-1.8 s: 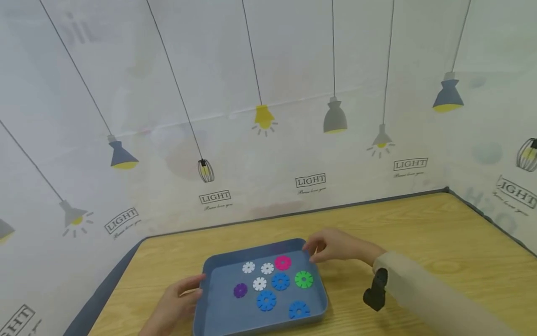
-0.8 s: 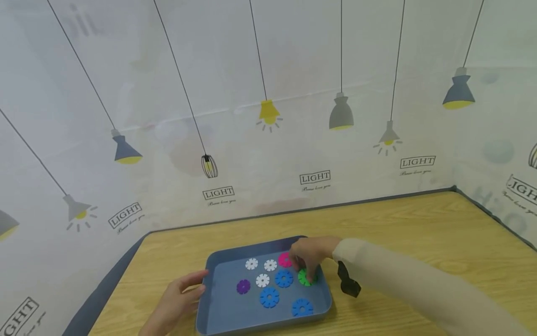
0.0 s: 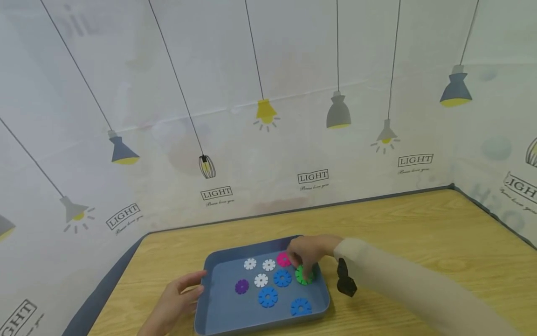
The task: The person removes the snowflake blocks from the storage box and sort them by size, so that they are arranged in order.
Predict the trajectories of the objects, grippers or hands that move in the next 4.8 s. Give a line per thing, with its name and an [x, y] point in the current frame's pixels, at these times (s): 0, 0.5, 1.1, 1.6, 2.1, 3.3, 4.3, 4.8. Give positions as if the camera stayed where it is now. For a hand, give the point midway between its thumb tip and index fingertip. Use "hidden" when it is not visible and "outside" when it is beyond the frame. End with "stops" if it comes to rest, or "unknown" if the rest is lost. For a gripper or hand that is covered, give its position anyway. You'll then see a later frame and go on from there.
green snowflake block: [304, 274] [328, 249] [345, 266] stops
blue snowflake block: [300, 308] [300, 308] [300, 308] [300, 308] [300, 308] [301, 307] [302, 305] [324, 266]
right hand: [300, 267] [322, 244] [339, 256] [339, 257] [321, 252] [298, 298] [298, 292] [320, 257]

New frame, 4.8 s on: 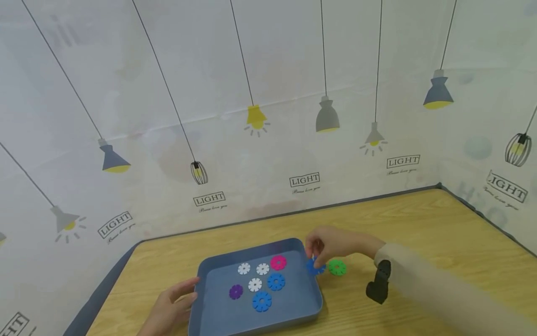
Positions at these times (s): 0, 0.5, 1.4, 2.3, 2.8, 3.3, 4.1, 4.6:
blue snowflake block: [315, 267] [352, 261] [358, 265] stops
right hand: [311, 258] [347, 251] [352, 255] [311, 250] [272, 258] [269, 268] [273, 274] [275, 273]

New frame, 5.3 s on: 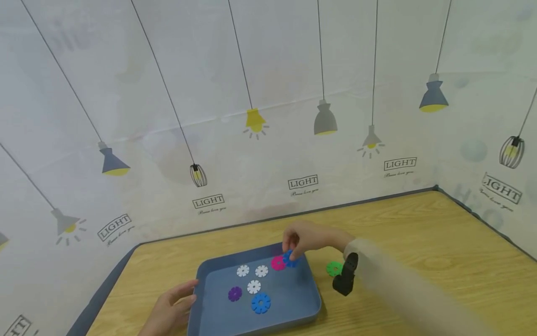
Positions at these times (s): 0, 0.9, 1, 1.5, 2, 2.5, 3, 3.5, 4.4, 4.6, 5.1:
blue snowflake block: [290, 259] [378, 261] stops
right hand: [289, 251] [369, 251] [368, 252] [368, 254] [368, 254] [349, 240] [295, 245] [267, 267] [260, 293] stops

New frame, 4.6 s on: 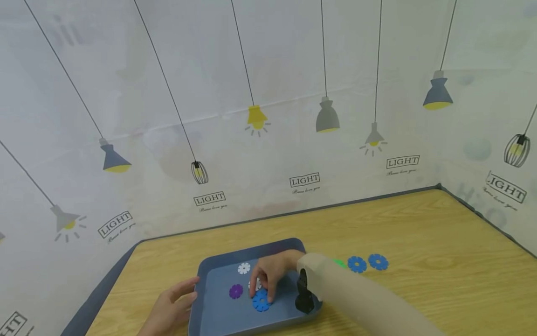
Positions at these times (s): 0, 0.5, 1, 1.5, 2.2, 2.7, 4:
blue snowflake block: [262, 301] [263, 299] [264, 298] [276, 269] [363, 246] [397, 251] [399, 260]
right hand: [262, 291] [263, 290] [264, 287] [276, 261] [357, 238] [387, 241] [391, 245]

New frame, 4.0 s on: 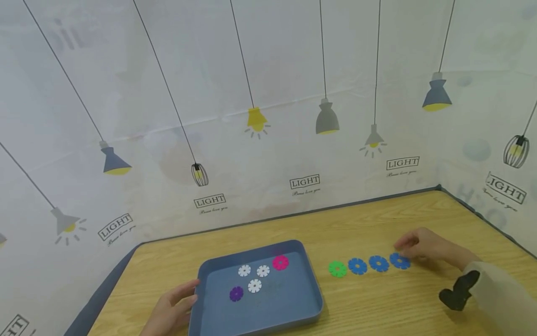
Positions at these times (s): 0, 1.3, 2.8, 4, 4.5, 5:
right hand: [391, 246] [285, 247] [277, 259] [280, 262] [280, 259] [282, 253]

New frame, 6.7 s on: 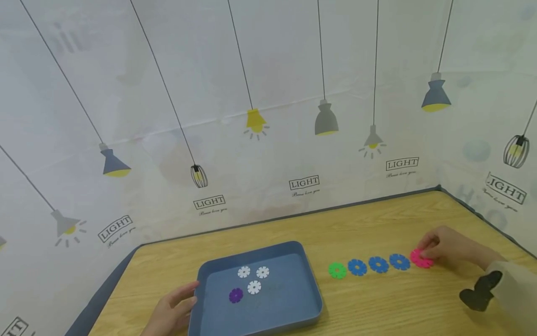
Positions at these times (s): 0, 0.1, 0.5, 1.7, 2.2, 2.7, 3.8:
right hand: [412, 250] [413, 250] [412, 250] [314, 246] [271, 256] [260, 255] [262, 266]

